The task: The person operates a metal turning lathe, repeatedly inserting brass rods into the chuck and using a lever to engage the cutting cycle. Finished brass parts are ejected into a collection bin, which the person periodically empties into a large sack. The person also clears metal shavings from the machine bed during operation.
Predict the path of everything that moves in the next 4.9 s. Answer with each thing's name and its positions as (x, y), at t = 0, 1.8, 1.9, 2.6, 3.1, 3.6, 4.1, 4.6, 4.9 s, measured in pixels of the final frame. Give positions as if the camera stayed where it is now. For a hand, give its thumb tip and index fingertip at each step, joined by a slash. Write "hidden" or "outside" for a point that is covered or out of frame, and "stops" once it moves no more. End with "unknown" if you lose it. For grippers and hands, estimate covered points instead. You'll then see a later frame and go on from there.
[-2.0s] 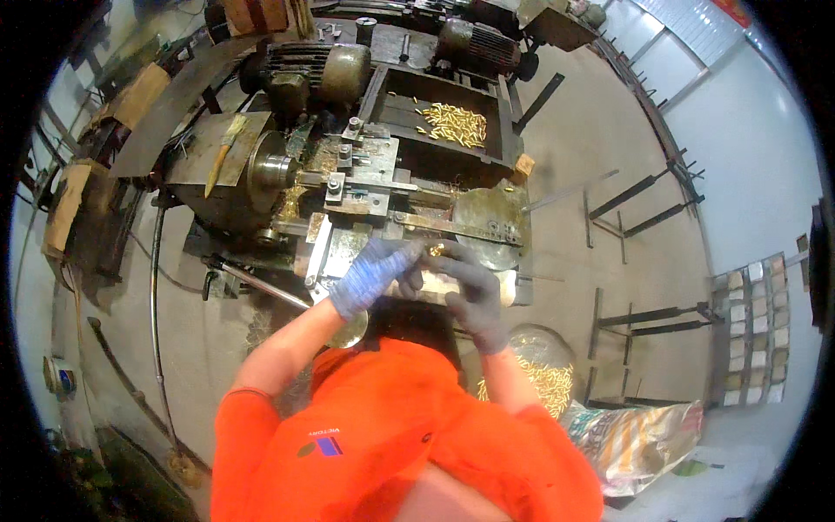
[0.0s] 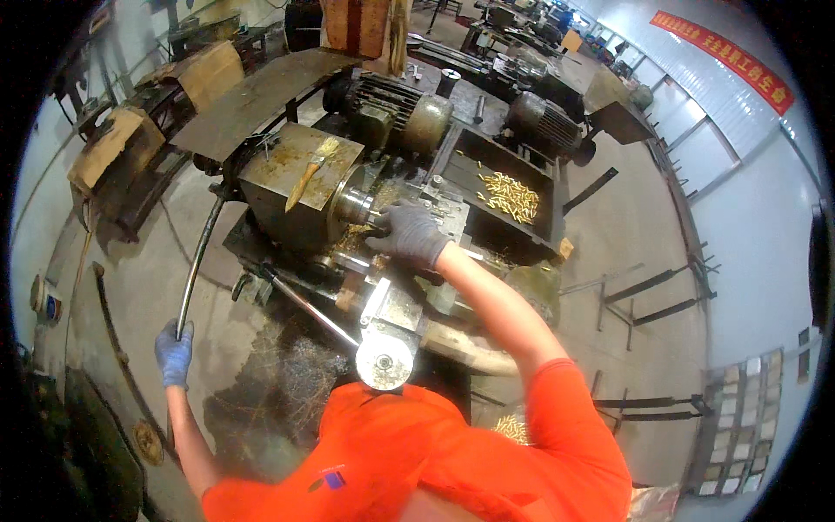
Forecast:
long dark chuck clamping lever: (194, 271) (157, 268) stops
thin carriage feed lever with large disc: (600, 283) (600, 283) (600, 283) (596, 306) (587, 366) (565, 408) (564, 406) (559, 400) (569, 373)
metal lathe tool carriage: (420, 254) (420, 254) (420, 254) (410, 249) (402, 249) stops
left hand: (188, 325)/(180, 324) (224, 276)/(221, 275) (231, 272)/(227, 272) (263, 258)/(259, 255) (256, 246)/(255, 246) (255, 241)/(253, 240) (257, 239)/(255, 237) (257, 241)/(255, 240) (262, 246)/(261, 247)
right hand: (372, 245)/(385, 226) (531, 325)/(538, 326) (547, 324)/(551, 328) (578, 314)/(586, 308) (589, 377)/(597, 379) (573, 446)/(579, 450) (565, 456)/(574, 459) (561, 436)/(570, 442) (571, 381)/(579, 382)

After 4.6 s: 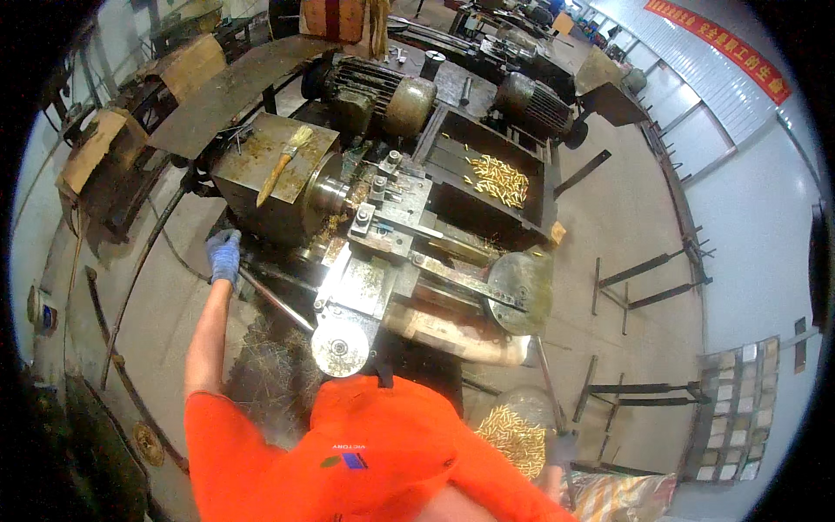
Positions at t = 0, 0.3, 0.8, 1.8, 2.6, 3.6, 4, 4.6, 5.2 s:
steel cross-slide lever with round hub and black grip: (275, 300) (272, 294) (257, 330) (245, 361) (245, 360) (277, 354) stops
thin carriage feed lever with large disc: (549, 389) (560, 361) (580, 328) (569, 372) (569, 372) (572, 375) stops
metal lathe tool carriage: (381, 235) (382, 232) (381, 246) (368, 254) (368, 252) (387, 248) (395, 251) stops
left hand: (238, 231)/(237, 230) (244, 236)/(243, 237) (216, 289)/(218, 294) (203, 333)/(203, 334) (202, 331)/(203, 331) (263, 313)/(262, 309) stops
right hand: (551, 426)/(562, 432) (562, 369)/(570, 370) (591, 336)/(601, 336) (591, 405)/(596, 411) (592, 410)/(599, 418) (586, 413)/(593, 418) (585, 414)/(594, 421) (584, 416)/(592, 423) (582, 417)/(590, 427)

